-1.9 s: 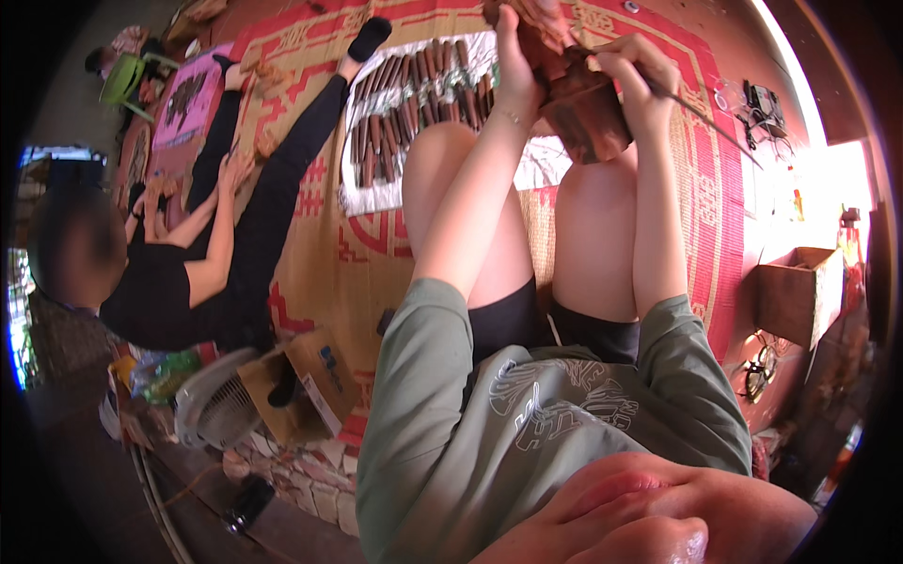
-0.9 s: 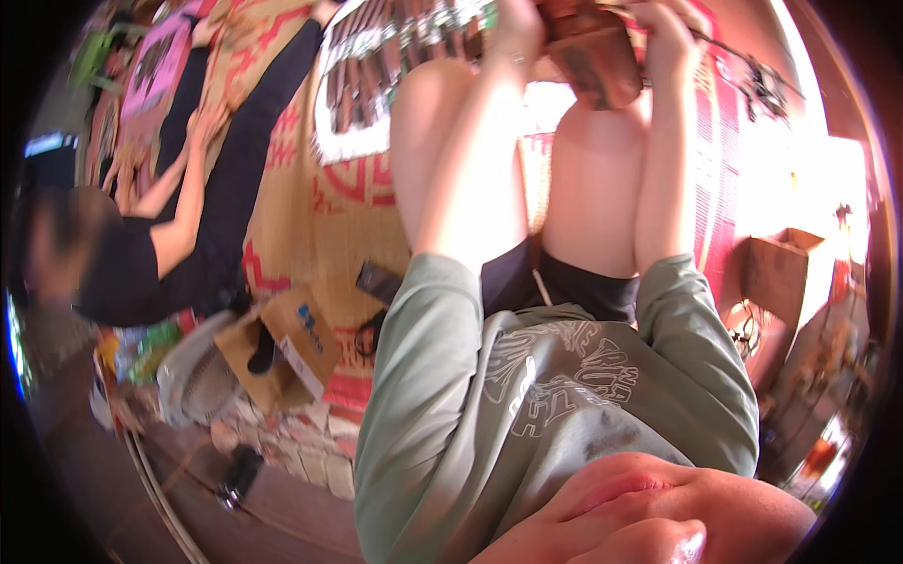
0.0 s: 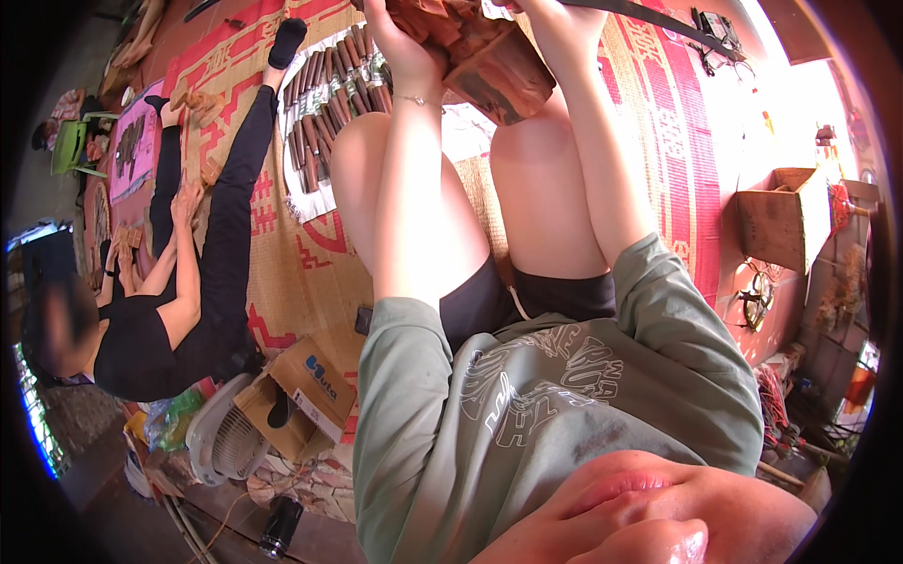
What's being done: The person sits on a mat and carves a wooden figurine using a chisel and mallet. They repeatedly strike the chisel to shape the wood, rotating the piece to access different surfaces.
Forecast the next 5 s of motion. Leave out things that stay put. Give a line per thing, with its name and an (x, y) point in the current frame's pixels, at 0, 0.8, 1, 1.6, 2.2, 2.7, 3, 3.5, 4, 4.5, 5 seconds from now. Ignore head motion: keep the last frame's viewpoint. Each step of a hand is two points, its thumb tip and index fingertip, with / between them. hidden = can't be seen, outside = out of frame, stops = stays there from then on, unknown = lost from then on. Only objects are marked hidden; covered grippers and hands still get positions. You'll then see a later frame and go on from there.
long flat dark metal carving blade: (642, 14) (603, 22) (598, 30) (601, 32) (609, 32) (615, 34) (617, 37) (621, 44) (611, 37) (611, 35) (651, 51)
right hand: outside outside outside/(515, 4) outside/(520, 10) outside/(529, 14) outside/(540, 16) (501, 0)/(541, 17) (505, 5)/(546, 22) (505, 17)/(547, 32) (522, 11)/(559, 27) (544, 18)/(580, 34)

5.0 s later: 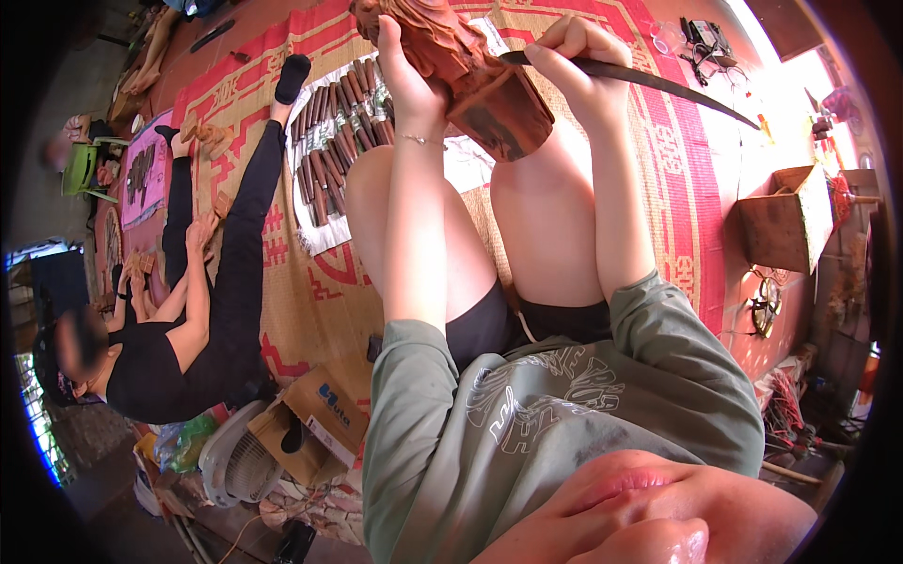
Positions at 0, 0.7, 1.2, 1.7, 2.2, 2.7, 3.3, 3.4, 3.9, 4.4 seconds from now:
reddish-brown carved wooden figurine: (454, 56) (449, 59) (443, 55) (451, 54) (442, 54) (433, 42) (427, 55) stops
long flat dark metal carving blade: (635, 76) (626, 90) (619, 98) (622, 94) (626, 91) (621, 94) (600, 93) (597, 92) (594, 93) (591, 97)
left hand: (362, 26)/outside (370, 27)/(430, 2) (367, 26)/(421, 3) (374, 24)/(423, 1) (376, 25)/(425, 2) (367, 37)/(442, 15) (356, 43)/(424, 21) (355, 41)/(427, 21) (358, 46)/(426, 22) (352, 43)/(415, 19)
right hand: (532, 53)/(566, 66) (509, 69)/(538, 74) (510, 68)/(539, 79) (517, 64)/(546, 77) (518, 72)/(543, 82) (510, 69)/(530, 80) (508, 76)/(543, 89) (506, 77)/(544, 90) (499, 82)/(533, 91) (502, 78)/(537, 87)

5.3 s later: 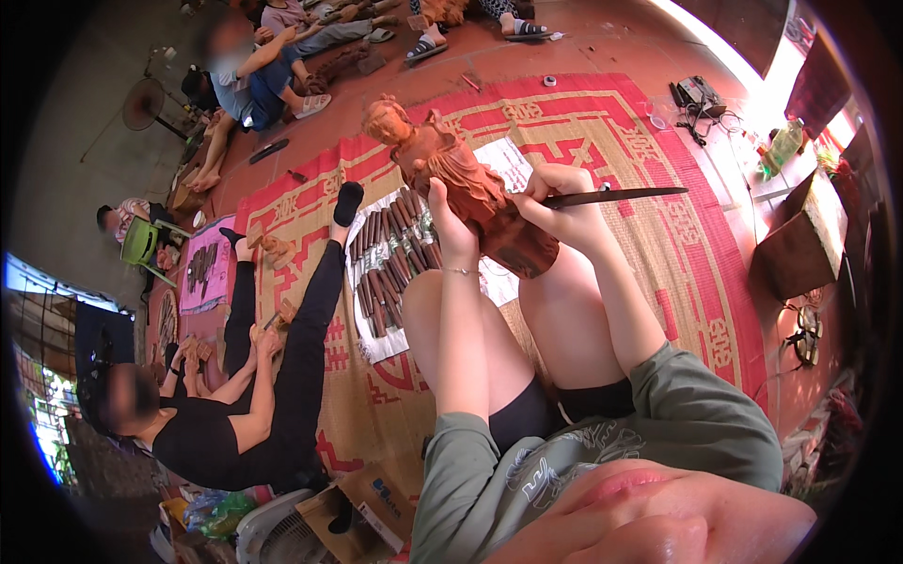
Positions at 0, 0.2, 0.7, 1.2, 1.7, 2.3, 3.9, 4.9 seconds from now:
long flat dark metal carving blade: (600, 196) (603, 188) (601, 185) (600, 195) (604, 193) (606, 182) (622, 174) (606, 183)
left hand: (420, 181)/(467, 158) (422, 180)/(470, 159) (420, 180)/(466, 157) (419, 183)/(462, 158) (416, 179)/(457, 153) (422, 181)/(457, 152) (443, 173)/(436, 144) (386, 198)/(429, 159)
right hand: (528, 201)/(551, 203) (527, 200)/(552, 202) (528, 200)/(551, 202) (526, 201)/(548, 203) (522, 198)/(548, 203) (533, 197)/(560, 199) (551, 195)/(580, 202) (546, 169)/(565, 187)

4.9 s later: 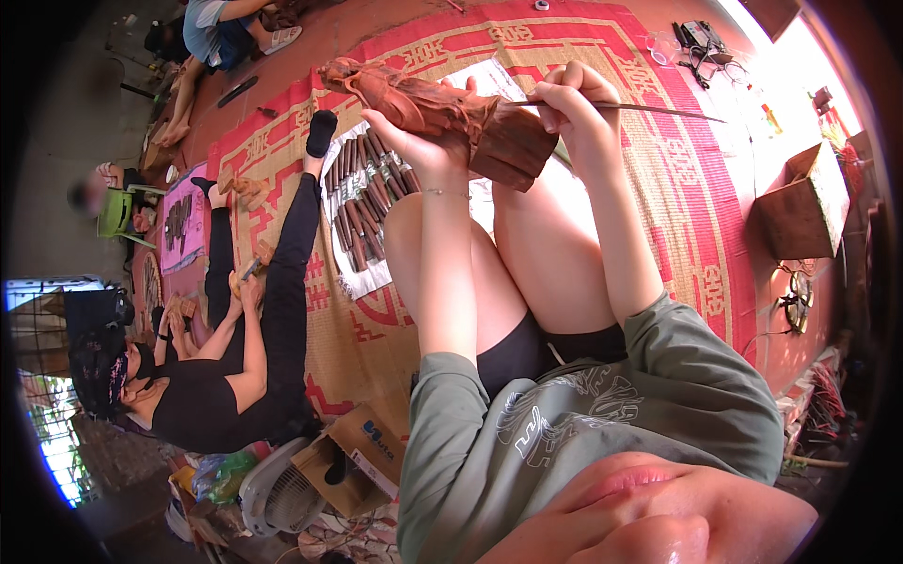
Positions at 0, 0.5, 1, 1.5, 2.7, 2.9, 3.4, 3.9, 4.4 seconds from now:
reddish-brown carved wooden figurine: (439, 117) (495, 104) (513, 131) (449, 160) (432, 145) stops
long flat dark metal carving blade: (615, 106) (632, 99) (623, 108) (557, 147) (509, 104) (514, 108) (526, 98) (539, 58) (548, 57)
left hand: (354, 121)/(403, 76) (386, 94)/(418, 71) (382, 105)/(403, 62) (329, 155)/(344, 108) (334, 157)/(358, 104) (334, 156)/(357, 102) (333, 154)/(353, 98) (337, 153)/(369, 99) (335, 157)/(363, 100)
right hand: (544, 84)/(565, 107) (563, 86)/(577, 104) (572, 98)/(587, 107) (460, 152)/(474, 137) (424, 142)/(423, 133) (426, 139)/(434, 131) (434, 140)/(446, 131) (408, 125)/(437, 128) (408, 133)/(431, 136)

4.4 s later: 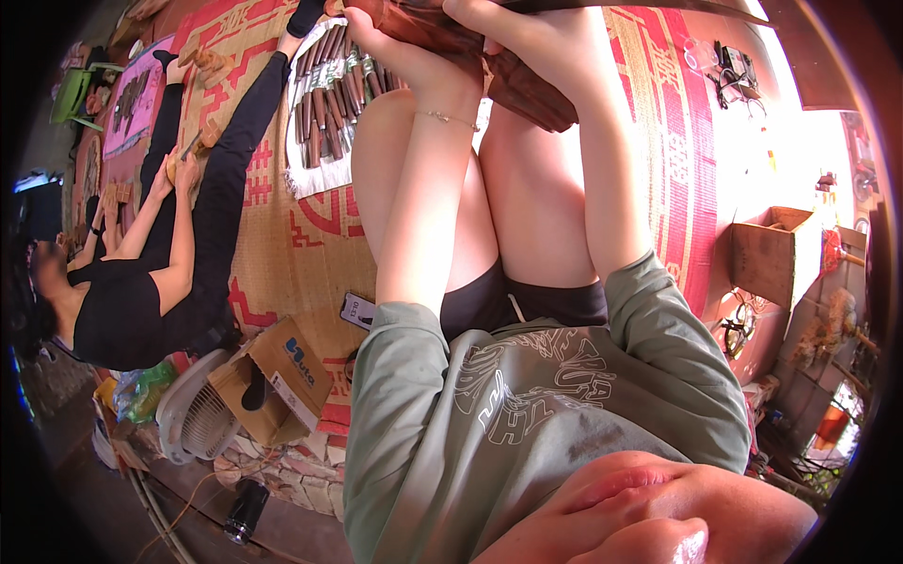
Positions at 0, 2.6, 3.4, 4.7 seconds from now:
reddish-brown carved wooden figurine: (463, 35) (564, 84) (306, 57) (453, 155)
long flat dark metal carving blade: (670, 4) (703, 64) (635, 102) (603, 179)
left hand: (338, 13)/outside (336, 36)/outside (232, 115)/(262, 74) (374, 150)/(427, 102)
right hand: (458, 2)/(483, 18) (762, 67)/(722, 42) (602, 74)/(597, 85) (513, 154)/(525, 151)

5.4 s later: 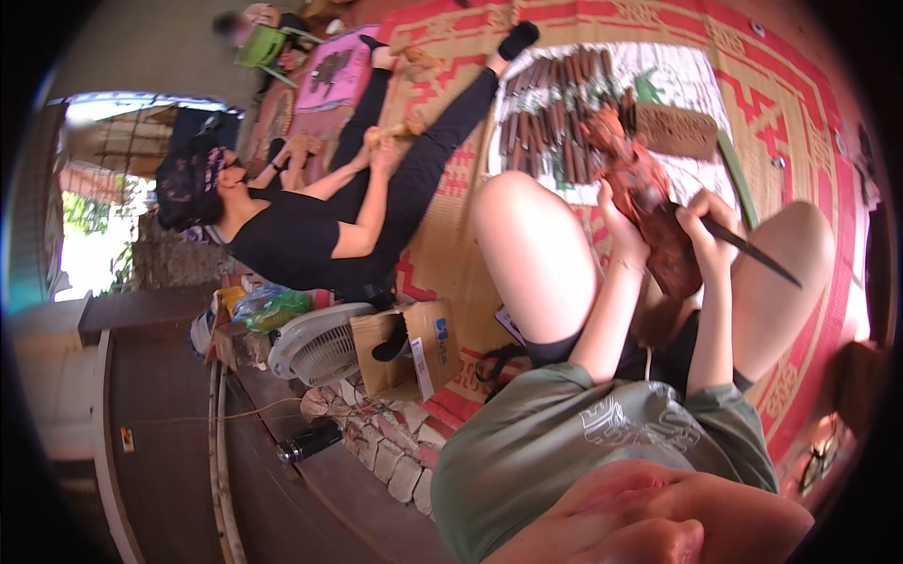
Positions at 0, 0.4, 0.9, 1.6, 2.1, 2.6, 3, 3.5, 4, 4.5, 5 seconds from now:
reddish-brown carved wooden figurine: (643, 200) (642, 197) (636, 195) (635, 195) (639, 199) (637, 197) (646, 198) (655, 200) (682, 210) (680, 218) (687, 220)
long flat dark metal carving blade: (736, 241) (722, 226) (712, 238) (726, 239) (735, 233) (751, 236) (741, 239) (735, 238) (754, 239) (757, 249) (772, 251)
left hand: (594, 179)/(637, 156) (598, 180)/(640, 155) (593, 180)/(633, 159) (585, 181)/(625, 156) (585, 180)/(625, 154) (576, 180)/(629, 153) (589, 180)/(641, 151) (604, 182)/(652, 154) (651, 181)/(688, 166) stops
right hand: (681, 211)/(692, 222) (674, 205)/(682, 212) (660, 223)/(663, 220) (667, 225)/(673, 218) (678, 209)/(683, 206) (698, 205)/(704, 201) (692, 199)/(710, 194) (683, 201)/(697, 194) (712, 184)/(732, 192) (714, 192)/(728, 204) (723, 192)/(735, 206)

